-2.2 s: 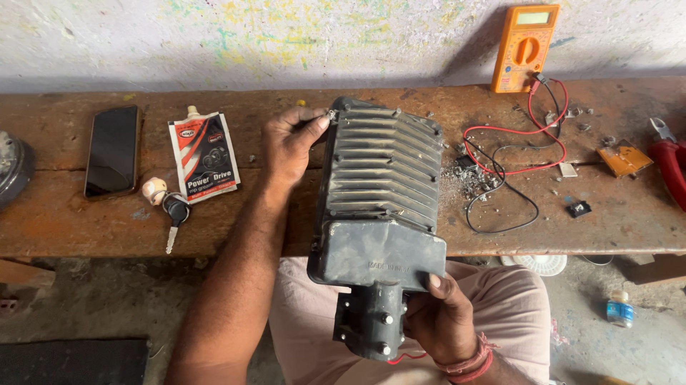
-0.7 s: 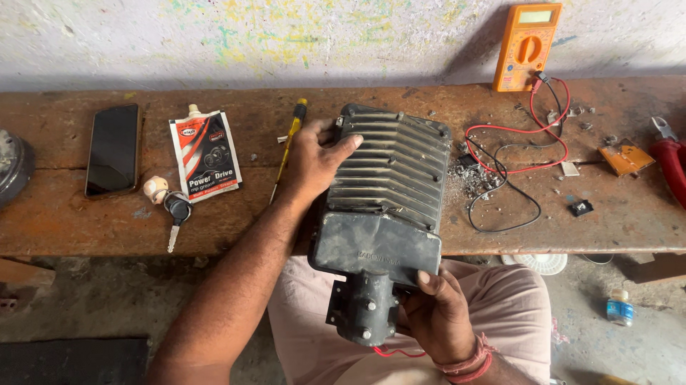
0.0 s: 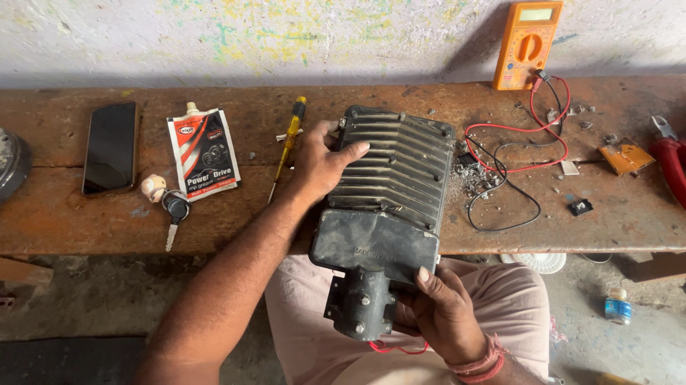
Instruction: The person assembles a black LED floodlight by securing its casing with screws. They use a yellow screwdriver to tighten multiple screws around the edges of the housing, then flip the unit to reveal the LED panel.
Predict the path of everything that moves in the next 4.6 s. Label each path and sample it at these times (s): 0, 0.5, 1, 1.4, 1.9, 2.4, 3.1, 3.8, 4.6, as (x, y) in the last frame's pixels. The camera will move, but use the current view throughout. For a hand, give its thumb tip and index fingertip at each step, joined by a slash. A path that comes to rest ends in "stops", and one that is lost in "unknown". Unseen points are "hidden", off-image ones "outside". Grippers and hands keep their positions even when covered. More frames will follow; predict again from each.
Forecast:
yellow screwdriver: (290, 137) (290, 137) (290, 137) (290, 137) (289, 141) (361, 24) (356, 72) (359, 75) (354, 75)
left hand: (365, 147)/(348, 132) (364, 147)/(354, 136) (363, 147)/(355, 140) (366, 146)/(352, 123) (369, 147)/(357, 134) stops
right hand: (428, 272)/(403, 255) (424, 272)/(402, 256) (441, 345)/(430, 336) (297, 121)/(281, 115) (290, 112)/(293, 111) (383, 22)/outside (367, 57)/(359, 38) (369, 56)/(361, 48) (366, 64)/(355, 54)

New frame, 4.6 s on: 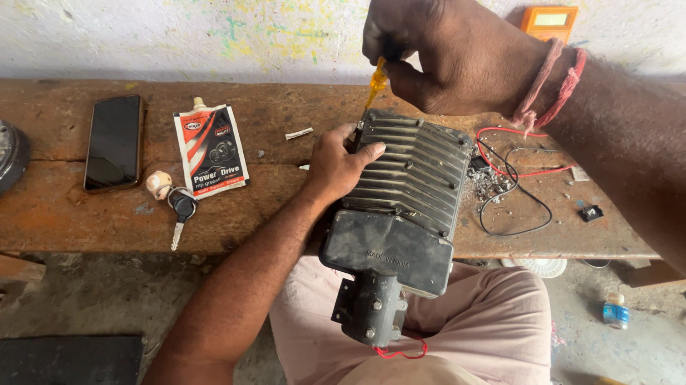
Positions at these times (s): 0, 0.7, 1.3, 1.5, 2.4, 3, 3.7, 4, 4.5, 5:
yellow screwdriver: (378, 79) (380, 82) (362, 72) (369, 68) (368, 49) (365, 74) (374, 60) (368, 71) (360, 77) (371, 70)
right hand: (391, 68)/(381, 57) (390, 71)/(380, 62) (353, 60)/(337, 20) (357, 56)/(372, 36) (354, 60)/(363, 31) (353, 59)/(346, 25) (358, 69)/(367, 37) (358, 62)/(366, 37) (345, 64)/(354, 36) (357, 56)/(372, 33)

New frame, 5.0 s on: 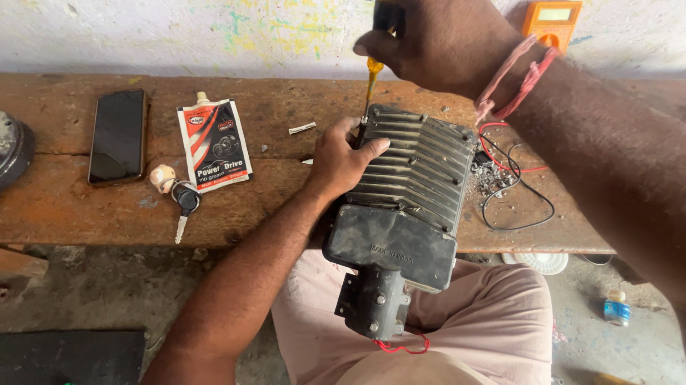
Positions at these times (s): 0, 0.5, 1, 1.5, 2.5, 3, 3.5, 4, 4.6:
yellow screwdriver: (375, 64) (373, 64) (374, 61) (379, 67) (373, 76) (372, 71) (373, 69) (376, 68) (358, 64)
left hand: (386, 144)/(369, 129) (384, 143)/(370, 130) (385, 144)/(370, 127) (384, 144)/(373, 132) (383, 142)/(369, 126) (381, 143)/(372, 130) (381, 143)/(373, 132) (383, 143)/(358, 113) (382, 145)/(367, 128)
right hand: (362, 49)/(377, 27) (362, 51)/(381, 28) (368, 48)/(365, 25) (351, 56)/(371, 39) (373, 61)/(381, 40) (371, 53)/(356, 31) (370, 36)/(356, 23) (399, 55)/(377, 37) (378, 54)/(351, 28)

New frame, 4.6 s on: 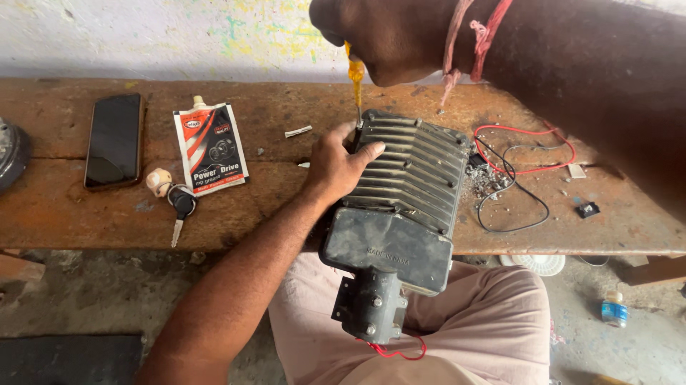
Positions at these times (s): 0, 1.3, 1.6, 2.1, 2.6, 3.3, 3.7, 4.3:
yellow screwdriver: (355, 70) (366, 78) (364, 70) (374, 68) (399, 73) (391, 72) (385, 78) (390, 67)
left hand: (379, 148)/(365, 132) (381, 149)/(368, 133) (381, 148)/(366, 134) (378, 148)/(363, 132) (399, 135)/(362, 120) (388, 129)/(361, 126) (383, 131)/(351, 126) (373, 110)/(371, 97)
right hand: (374, 60)/(347, 35) (362, 59)/(360, 38) (369, 53)/(345, 35) (380, 53)/(375, 34) (417, 51)/(416, 37) (397, 53)/(399, 40) (392, 58)/(392, 48) (395, 46)/(390, 30)

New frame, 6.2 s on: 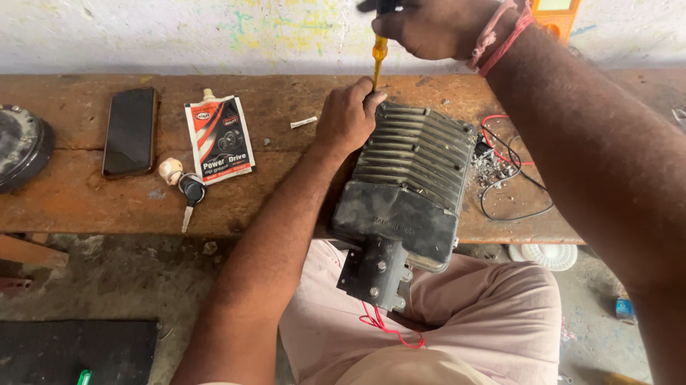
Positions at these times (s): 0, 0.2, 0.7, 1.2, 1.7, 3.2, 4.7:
yellow screwdriver: hidden (375, 49) (376, 50) (376, 48) (376, 48) (663, 163) (663, 163)

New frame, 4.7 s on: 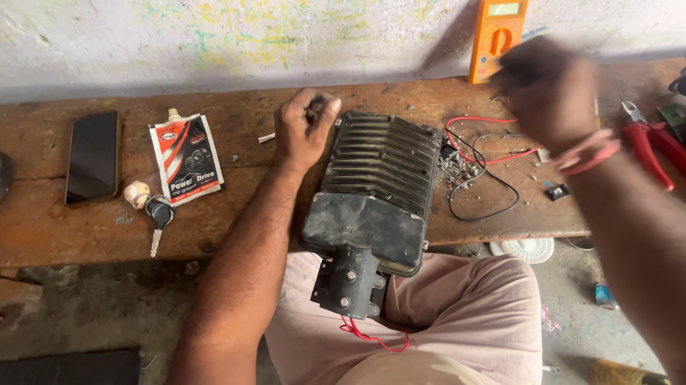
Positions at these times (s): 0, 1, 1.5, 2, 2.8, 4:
black LED floodlight: (371, 198) (373, 202) (372, 200) (400, 156) (446, 149) (430, 161)
small metal clip with screw: hidden (344, 117) (333, 117) (332, 115) (382, 129) (378, 156)
left hand: (336, 102)/(329, 109) (340, 124)/(342, 113) (332, 119)/(332, 109) (333, 122)/(333, 113) (381, 143)/(380, 124) (371, 166)/(371, 158)
right hand: (507, 80)/(510, 74) (387, 300)/(374, 210) (386, 277)/(376, 211) (442, 220)/(426, 151) (495, 193)/(504, 150) (464, 223)/(469, 167)

